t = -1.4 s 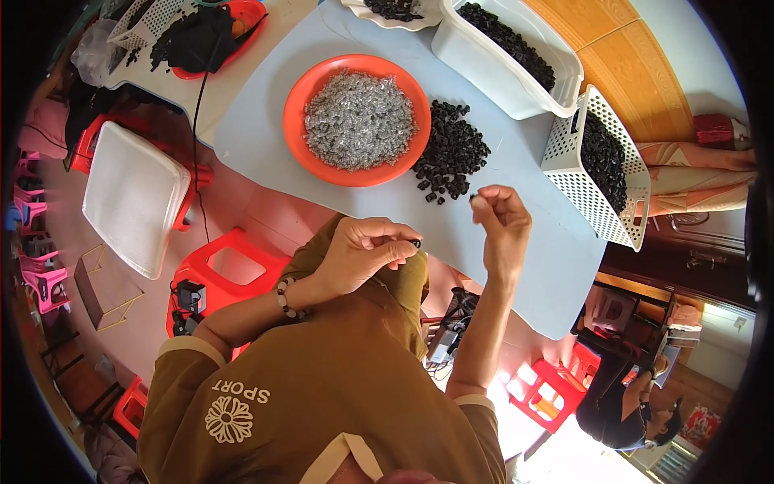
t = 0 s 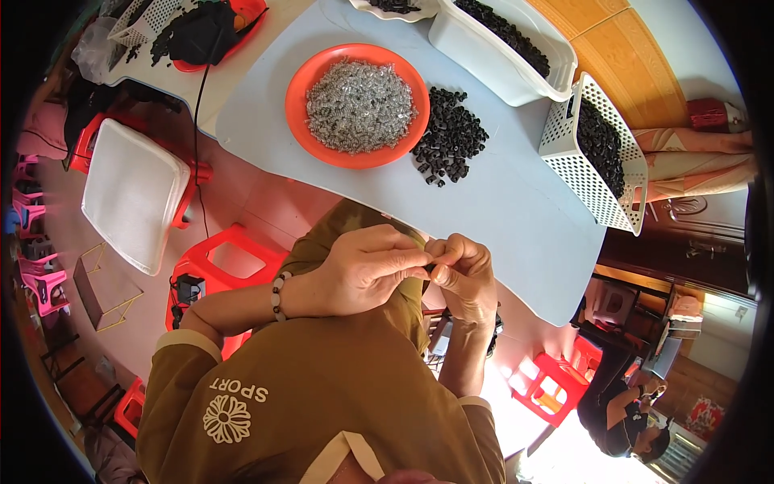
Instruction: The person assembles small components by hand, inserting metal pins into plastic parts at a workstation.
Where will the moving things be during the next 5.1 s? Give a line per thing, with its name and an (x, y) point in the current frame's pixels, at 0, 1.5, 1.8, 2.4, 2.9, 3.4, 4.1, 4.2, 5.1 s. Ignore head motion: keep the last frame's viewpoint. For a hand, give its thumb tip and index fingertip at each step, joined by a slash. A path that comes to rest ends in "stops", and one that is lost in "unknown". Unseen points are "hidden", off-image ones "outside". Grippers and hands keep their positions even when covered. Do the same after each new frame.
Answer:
small black plastic part: (428, 266) (418, 255) (418, 258) (418, 261) (419, 269) (418, 279) (423, 273) (424, 274) (415, 283)
small black plastic part: (432, 266) (432, 256) (427, 261) (432, 264) (426, 271) (421, 281) (426, 275) (428, 274) (420, 285)
left hand: (418, 270)/(430, 257) (411, 261)/(420, 249) (409, 263)/(420, 249) (413, 268)/(421, 253) (411, 273)/(418, 261) (406, 275)/(418, 270) (405, 267)/(426, 260) (410, 270)/(432, 260) (407, 288)/(424, 275)
right hand: (431, 273)/(440, 268) (431, 263)/(438, 253) (428, 266)/(434, 255) (440, 268)/(441, 258) (431, 276)/(436, 269) (420, 283)/(431, 282) (433, 276)/(410, 253) (436, 280)/(412, 258) (432, 287)/(410, 276)

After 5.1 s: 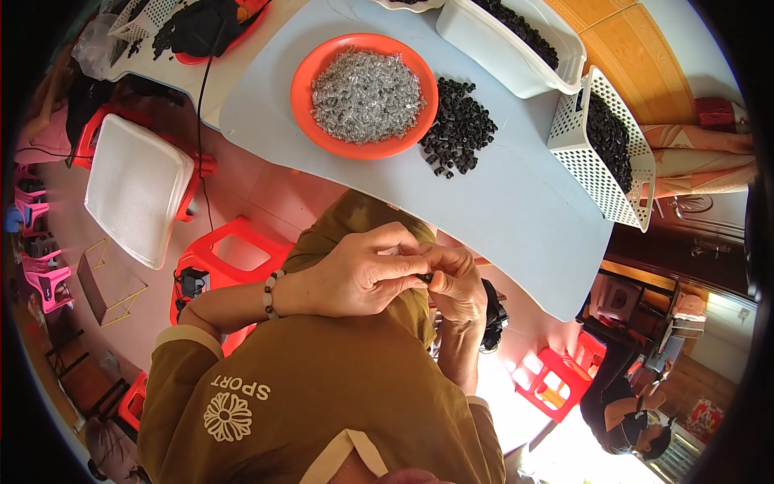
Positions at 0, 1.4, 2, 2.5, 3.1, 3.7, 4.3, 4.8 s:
small black plastic part: hidden hidden (462, 170) (427, 209) hidden hidden hidden hidden
small silver metal spring pin: hidden hidden hidden hidden hidden (388, 102) (383, 101) (373, 95)
left hand: (415, 282)/(433, 268) (427, 244)/(434, 233) (422, 225)/(428, 221) (425, 208)/(434, 200) (390, 190)/(401, 187) (366, 151)/(377, 148) (380, 111)/(381, 102) (368, 102)/(375, 104)
right hand: (441, 281)/(418, 270) (595, 138)/(604, 128) (470, 179)/(471, 168) (424, 214)/(426, 202) (391, 126)/(394, 107) (393, 101)/(395, 107) (390, 96)/(390, 105) (386, 95)/(383, 94)

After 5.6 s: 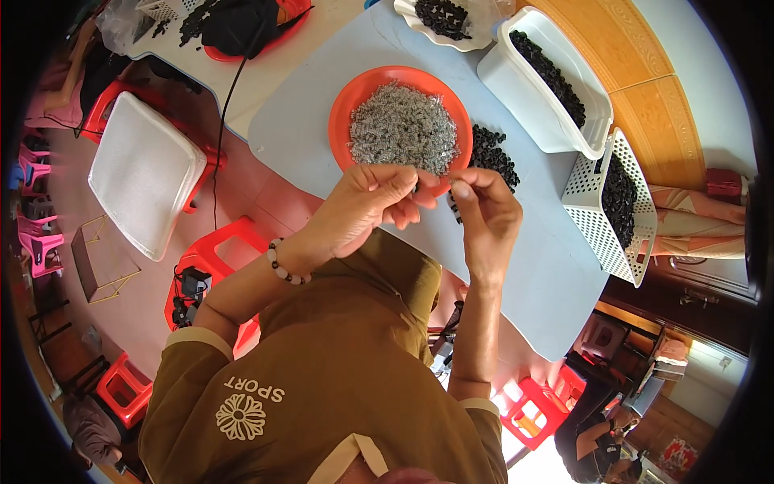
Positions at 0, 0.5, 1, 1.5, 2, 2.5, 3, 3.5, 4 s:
small black plastic part: hidden (441, 250) (446, 280) (444, 272) (449, 273) (447, 268) (444, 263) (453, 285) (450, 296)
small silver metal spring pin: (449, 180) (459, 251) (452, 282) (448, 273) hidden hidden hidden hidden hidden
small black plastic part: hidden hidden hidden hidden hidden (509, 197) (506, 231) (466, 288) (456, 297)
left hand: (414, 172)/(431, 187) (439, 253)/(448, 248) (441, 281)/(448, 274) (440, 271)/(447, 271) (447, 276)/(454, 271) unknown
right hand: (455, 184)/(456, 178) (460, 257)/(466, 252) (453, 285)/(458, 283) (440, 293)/(452, 271) (453, 277)/(459, 264) (511, 202)/(514, 193) (514, 231)/(508, 229) (478, 287)/(469, 281) (459, 297)/(462, 294)

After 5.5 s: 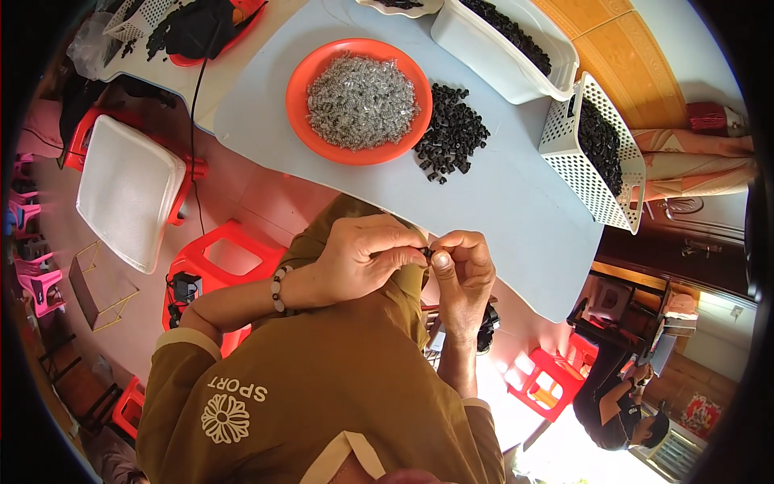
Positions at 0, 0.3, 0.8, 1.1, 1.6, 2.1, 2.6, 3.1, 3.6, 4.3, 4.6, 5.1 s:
small black plastic part: (426, 252) (423, 256) (424, 254) (424, 255) (426, 263) (421, 268) (427, 271) (424, 268) (421, 271) (417, 276) (423, 269) (430, 270)
small black plastic part: (432, 254) (428, 262) (438, 252) (442, 256) (433, 266) (424, 271) (431, 273) (428, 269) (425, 273) (421, 277) (426, 271) (433, 271)
left hand: (420, 255)/(425, 242) (417, 260)/(421, 251) (418, 259)/(424, 252) (417, 260)/(427, 249) (417, 264)/(424, 253) (409, 269)/(420, 258) (417, 275)/(427, 263) (410, 268)/(425, 258) (404, 264)/(422, 262) (398, 267)/(418, 265) (406, 266)/(422, 259) (411, 265)/(430, 259)
right hand: (432, 250)/(441, 245) (427, 267)/(436, 260) (441, 253)/(443, 247) (451, 252)/(444, 248) (443, 262)/(439, 264) (426, 269)/(431, 271) (433, 269)/(438, 273) (434, 269)/(437, 271) (430, 270)/(434, 273) (422, 276)/(427, 280) (426, 270)/(429, 271) (433, 270)/(438, 270)

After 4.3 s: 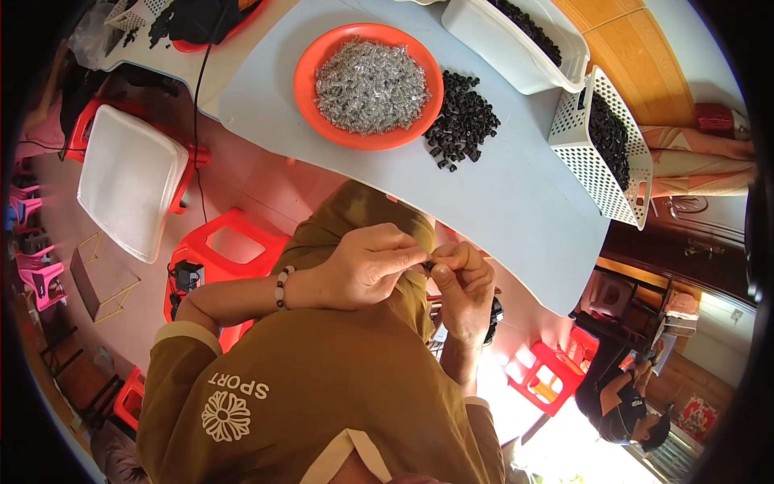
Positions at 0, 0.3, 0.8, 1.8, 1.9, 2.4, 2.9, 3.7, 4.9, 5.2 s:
small black plastic part: (427, 265) (433, 259) (440, 259) (445, 257) (445, 258) (438, 263) (440, 242) (441, 231) (438, 215) (438, 210)
small black plastic part: (431, 266) (436, 260) (443, 261) (448, 258) (448, 258) (441, 264) (445, 242) (448, 231) (445, 214) (445, 209)
left hand: (407, 256)/(428, 254) (416, 254)/(432, 248) (421, 254)/(441, 248) (434, 260)/(448, 246) (437, 263)/(451, 249) (430, 269)/(443, 258) (431, 250)/(442, 236) (434, 237)/(442, 226) unknown
right hand: (431, 265)/(437, 269) (436, 259)/(439, 260) (443, 259)/(448, 259) (465, 260)/(428, 244) (464, 261)/(427, 244) (457, 266)/(425, 247) (463, 242)/(423, 233) (613, 428)/(618, 384) (638, 439)/(653, 469) (597, 451)/(629, 420)

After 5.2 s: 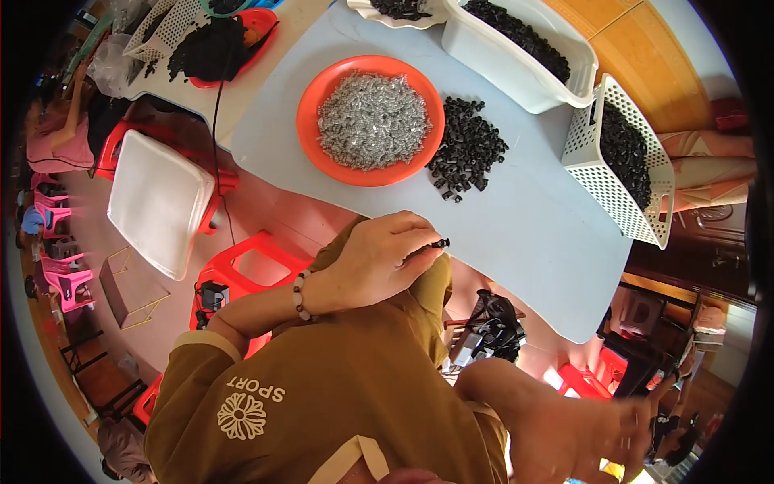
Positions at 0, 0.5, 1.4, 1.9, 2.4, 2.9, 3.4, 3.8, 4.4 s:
small black plastic part: (438, 244) (450, 262) (447, 257) hidden hidden hidden hidden hidden hidden
small black plastic part: (445, 243) (456, 261) (455, 257) hidden hidden hidden hidden hidden hidden
small black plastic part: hidden hidden hidden hidden (478, 190) (428, 223) hidden hidden hidden
left hand: (436, 254)/(441, 242) (440, 270)/(447, 254) (438, 268)/(444, 248) (427, 259)/(435, 256) (432, 249)/(439, 241) (424, 225)/(435, 223) (413, 226)/(421, 224) (395, 204)/(408, 201) (387, 138)/(391, 132)
right hand: outside/(614, 472) (467, 258)/(459, 257) (469, 253)/(459, 255) (574, 163)/(576, 161) (483, 200)/(487, 191) (433, 236)/(430, 206) (399, 136)/(398, 123) (408, 129)/(407, 125) (406, 131)/(401, 134)

